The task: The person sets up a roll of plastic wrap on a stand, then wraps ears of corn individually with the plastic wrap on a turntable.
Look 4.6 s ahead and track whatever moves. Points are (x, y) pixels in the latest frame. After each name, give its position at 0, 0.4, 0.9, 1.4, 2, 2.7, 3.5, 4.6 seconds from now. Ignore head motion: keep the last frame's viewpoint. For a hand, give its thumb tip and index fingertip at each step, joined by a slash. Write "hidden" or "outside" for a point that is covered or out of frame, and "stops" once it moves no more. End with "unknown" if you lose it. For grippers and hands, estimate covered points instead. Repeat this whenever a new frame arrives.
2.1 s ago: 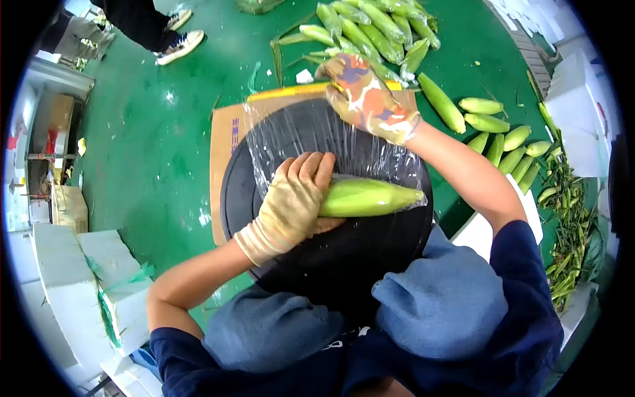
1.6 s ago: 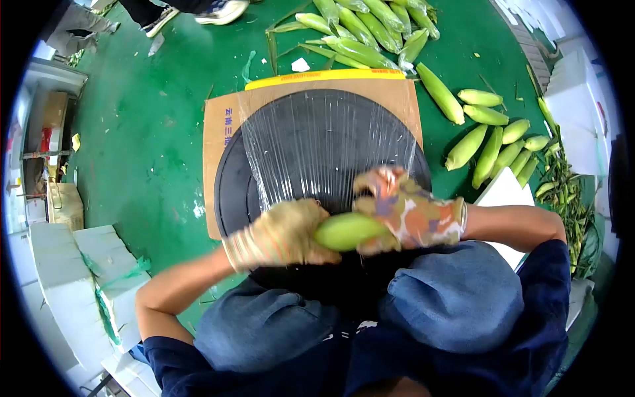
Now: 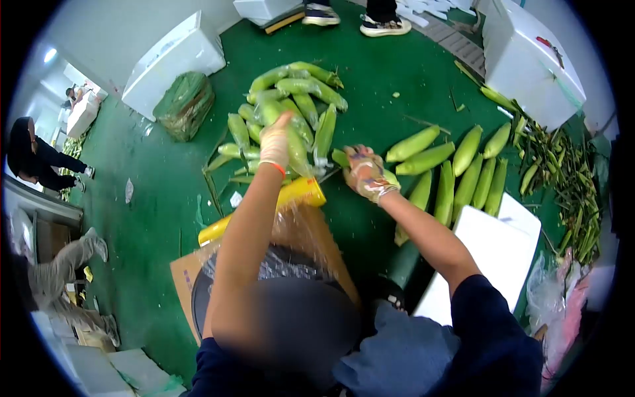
green ear of corn: (288, 137) (272, 119) (272, 119) (272, 119) (272, 119) (272, 119) (272, 119) hidden
green ear of corn: (365, 169) (381, 168) (199, 243) (234, 282) (269, 299) (260, 315) (304, 389) (290, 110)
left hand: (292, 113)/(290, 119) (241, 123)/(244, 123) (218, 298)/(203, 296) (212, 285)/(199, 270) (256, 330)/(240, 309) (251, 339)/(225, 321) (293, 385)/(305, 391) (273, 99)/(279, 108)
right hand: (342, 173)/(343, 159) (370, 178)/(385, 153) (224, 271)/(205, 236) (237, 307)/(214, 276) (303, 281)/(305, 261) (270, 302)/(258, 278) (242, 314)/(230, 294) (415, 145)/(413, 135)

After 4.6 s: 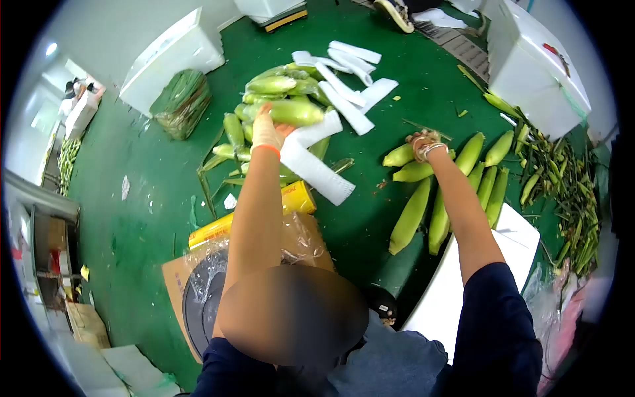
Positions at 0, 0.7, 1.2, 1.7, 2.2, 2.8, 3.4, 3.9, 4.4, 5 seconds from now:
green ear of corn: (286, 111) (302, 105) stops
green ear of corn: (408, 152) (183, 248) (217, 289) (254, 302) (236, 273) (267, 357) (329, 113) (289, 89) stops
green ear of corn: (419, 170) (419, 170) (419, 170) (419, 170) (419, 170) (419, 170) (419, 170) (423, 166) (222, 244) (234, 241)
left hand: (268, 100)/(275, 109) (205, 291)/(190, 292) (204, 295)/(188, 281) (244, 334)/(224, 309) (225, 291)/(199, 269) (254, 378)/(251, 367) (348, 129)/(336, 133) (204, 207)/(195, 197) (175, 284)/(176, 291) (217, 280)/(201, 250)
right hand: (415, 151)/(412, 140) (210, 269)/(184, 232) (225, 309)/(205, 277) (264, 274)/(267, 265) (205, 272)/(204, 251) (273, 330)/(265, 318) (377, 187)/(373, 173) (431, 178)/(426, 152) (223, 261)/(209, 245) (269, 258)/(272, 234)

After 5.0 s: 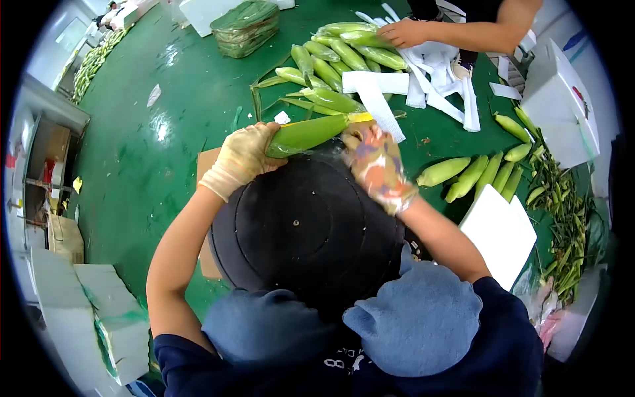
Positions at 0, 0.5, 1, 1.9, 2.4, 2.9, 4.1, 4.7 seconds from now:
green ear of corn: (304, 136) (289, 178) (320, 238) (402, 91) (385, 55) stops
green ear of corn: (512, 127) (512, 127) (512, 127) (512, 127) (507, 133) (366, 67) (315, 224) (316, 178)
left hand: (281, 165)/(276, 128) (275, 197)/(257, 156) (307, 252)/(293, 254) (424, 57)/(416, 70) (321, 41)/(316, 52) (270, 176)/(245, 163) (302, 259)/(292, 221) (311, 206)/(291, 178)
right hand: (356, 145)/(364, 124) (308, 158)/(312, 125) (286, 195)/(275, 164) (468, 121)/(469, 121) (513, 129)/(517, 126) (378, 98)/(380, 60) (353, 208)/(349, 185) (275, 182)/(269, 161)

